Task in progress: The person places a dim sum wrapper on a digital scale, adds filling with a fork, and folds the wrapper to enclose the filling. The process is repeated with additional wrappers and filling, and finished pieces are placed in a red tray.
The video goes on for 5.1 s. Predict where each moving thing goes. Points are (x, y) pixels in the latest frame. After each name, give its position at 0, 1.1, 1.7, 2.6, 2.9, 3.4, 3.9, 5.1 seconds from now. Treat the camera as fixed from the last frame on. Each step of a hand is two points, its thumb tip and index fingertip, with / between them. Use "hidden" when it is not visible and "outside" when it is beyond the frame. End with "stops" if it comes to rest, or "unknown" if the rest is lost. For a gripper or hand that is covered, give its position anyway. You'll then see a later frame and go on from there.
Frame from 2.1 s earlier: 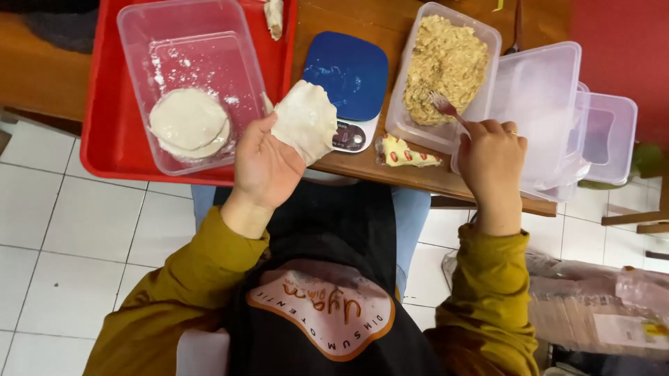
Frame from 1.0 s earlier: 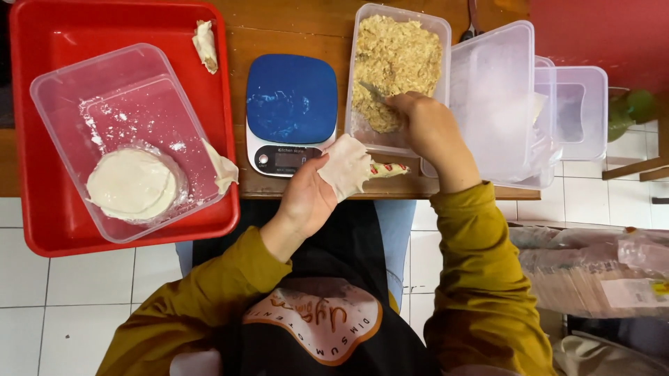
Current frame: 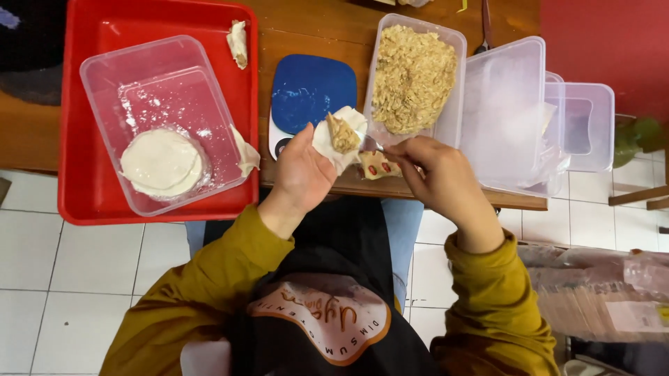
dim sum wrapper: (341, 138) (321, 147) (319, 114) (297, 88) (297, 88) (296, 90) stops
metal fork: (373, 145) (343, 151) (356, 55) (310, 62) (325, 54) (319, 79) (310, 97) (315, 94)
left hand: (310, 122)/(337, 117) (288, 120)/(327, 115) (321, 80)/(338, 102) (278, 76)/(265, 49) (259, 68)/(272, 47) (277, 85)/(279, 66) (274, 94)/(272, 97) (273, 98)/(276, 95)
right hand: (396, 158)/(387, 152) (384, 183)/(375, 174) (340, 105)/(341, 107) (323, 91)/(328, 79) (344, 81)/(344, 61) (352, 111)/(341, 90) (339, 140)/(325, 115) (349, 131)/(333, 105)

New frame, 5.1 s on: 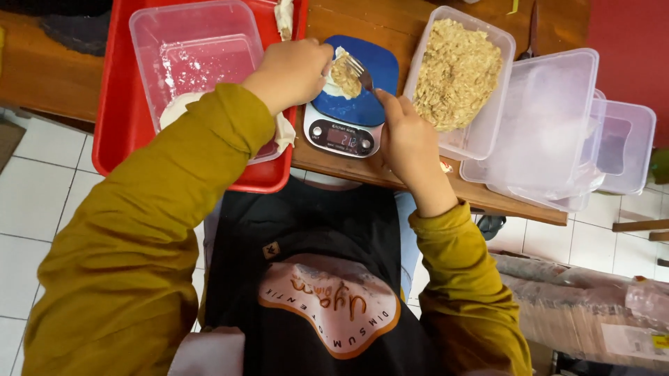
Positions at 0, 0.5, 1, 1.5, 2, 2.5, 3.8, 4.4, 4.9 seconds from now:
metal fork: (364, 77) (352, 88) (350, 100) (473, 54) (495, 101) (386, 104) (484, 95) (428, 115) (424, 111)
left hand: (318, 76)/(321, 73) (324, 81)/(322, 75) (325, 83)/(321, 76) (317, 67)/(313, 61) (318, 70)/(329, 45) (308, 69)/(323, 51) (311, 66)/(321, 57) (310, 63)/(318, 52) (327, 57)/(326, 56)
right hand: (392, 120)/(380, 91) (376, 132)/(364, 102) (378, 138)/(365, 113) (488, 91)/(483, 75) (519, 133)/(516, 126) (419, 138)/(409, 127) (507, 126)/(500, 117) (460, 151)/(448, 134) (451, 150)/(443, 134)

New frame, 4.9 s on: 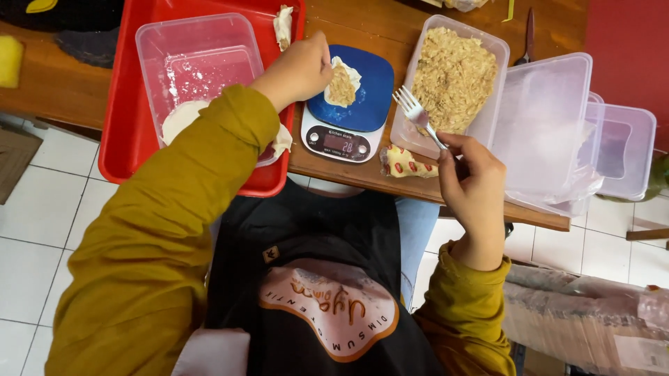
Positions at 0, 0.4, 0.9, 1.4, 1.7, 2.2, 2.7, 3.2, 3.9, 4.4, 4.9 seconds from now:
dim sum wrapper: (341, 84) (339, 84) (347, 74) (342, 76) (338, 77) (341, 78) (351, 75) (353, 74) (335, 131) (336, 134) (325, 128)
metal fork: (419, 116) (411, 119) (422, 128) (415, 126) (411, 129) (412, 132) (413, 132) (422, 117) (348, 140) (366, 142) (346, 156)
left hand: (326, 67)/(325, 66) (305, 96)/(306, 89) (333, 38)/(338, 43) (332, 47)/(338, 50) (314, 45)/(324, 55) (326, 61)/(313, 59) (351, 57)/(347, 54) (340, 53)/(363, 42) (312, 130)/(328, 98) (309, 130)/(323, 106) (276, 126)/(307, 94)
right hand: (446, 154)/(438, 138) (441, 158)/(431, 143) (446, 166)/(440, 151) (440, 164)/(435, 150) (437, 165)/(431, 153) (437, 167)/(431, 153) (436, 168)/(432, 155) (437, 161)/(436, 142) (372, 183)/(361, 167) (408, 180)/(391, 164) (353, 179)/(343, 163)

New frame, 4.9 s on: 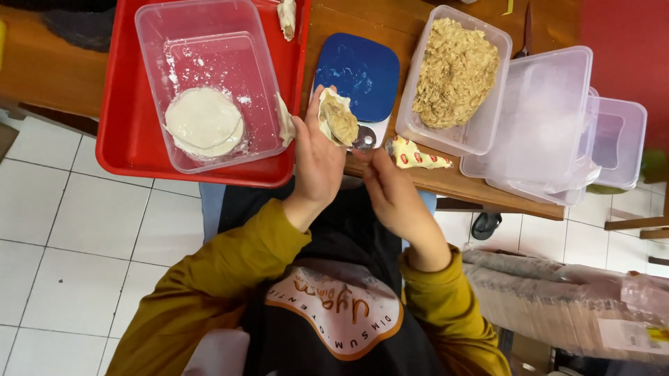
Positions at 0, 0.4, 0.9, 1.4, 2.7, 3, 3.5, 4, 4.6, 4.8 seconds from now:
dim sum wrapper: (338, 118) (343, 112) (345, 112) (350, 119) (353, 127) (343, 134) (352, 158) (355, 162) (350, 160) (348, 158)
metal fork: (359, 146) (375, 123) (379, 126) (372, 126) (464, 128) stops
yellow and red sauce piping bag: (417, 156) (417, 156) (417, 156) (417, 156) (402, 150) (419, 153) (395, 161) (382, 163) stops
left hand: (291, 115)/(319, 83) (287, 112)/(327, 76) (289, 109)/(333, 82) (288, 112)/(334, 86) (298, 103)/(334, 92) (294, 116)/(324, 98) (322, 155)/(338, 126) (338, 166)/(352, 133) (329, 163)/(344, 130) (327, 163)/(342, 129)
right hand: (366, 170)/(355, 154) (398, 174)/(391, 149) (408, 174)/(399, 150) (403, 178)/(389, 153) (412, 170)/(413, 155) (414, 173)/(420, 156) (401, 145)/(382, 165) (387, 147)/(386, 169) (391, 152)/(389, 177) (389, 153)/(387, 178)

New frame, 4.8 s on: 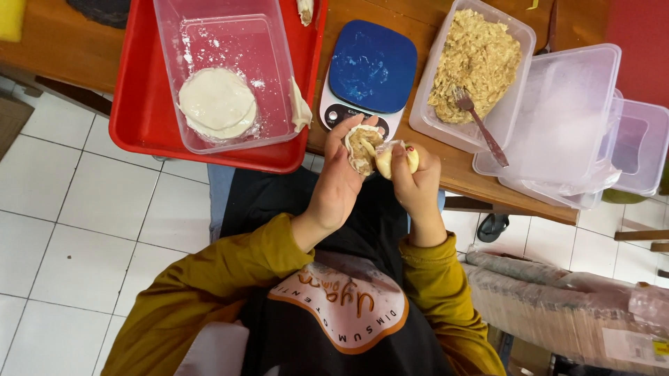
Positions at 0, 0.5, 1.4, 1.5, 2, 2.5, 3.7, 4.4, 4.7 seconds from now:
dim sum wrapper: (362, 148) (360, 146) (393, 129) (390, 126) (370, 125) (380, 143) (419, 148) (420, 153) (430, 149)
yellow and red sauce piping bag: (394, 159) (393, 162) (446, 172) stops
left hand: (340, 152)/(357, 119) (327, 139)/(350, 114) (350, 127)/(378, 94) (351, 128)/(373, 94) (348, 126)/(369, 96) (350, 138)/(380, 105) (408, 195)/(413, 139) (403, 201)/(419, 152) (403, 207)/(417, 152)
right hand: (403, 146)/(398, 172) (397, 151)/(396, 172) (421, 151)/(397, 111) (430, 165)/(406, 108) (380, 181)/(375, 119) (406, 148)/(417, 108) (414, 152)/(428, 131) (423, 148)/(424, 131) (436, 147)/(438, 131)

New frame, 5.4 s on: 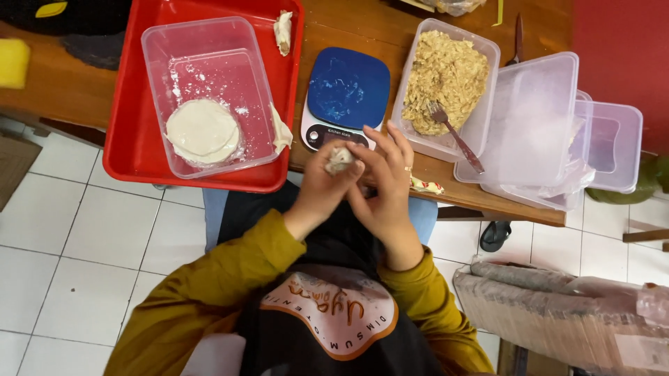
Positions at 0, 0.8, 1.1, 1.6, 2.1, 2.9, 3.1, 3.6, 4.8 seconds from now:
dim sum wrapper: (339, 160) outside outside (265, 11) (253, 29) stops
crumpled dim sum wrapper: (280, 129) (280, 129) (280, 129) (280, 129) (280, 129) (280, 131) (280, 131) (275, 127) (259, 109)
left hand: (362, 167)/(355, 148) (277, 8)/outside (261, 22)/(260, 18) (275, 21)/(263, 8) (265, 121)/(259, 98) (266, 120)/(276, 114) (265, 121)/(277, 113) (256, 124)/(263, 116) (249, 97)/(252, 85)
right hand: (346, 167)/(351, 146) (317, 95)/(310, 81) (311, 89)/(303, 76) (280, 123)/(274, 98) (286, 141)/(287, 113) (290, 136)/(286, 131) (288, 130)/(285, 124) (262, 127)/(261, 115) (264, 94)/(255, 71)

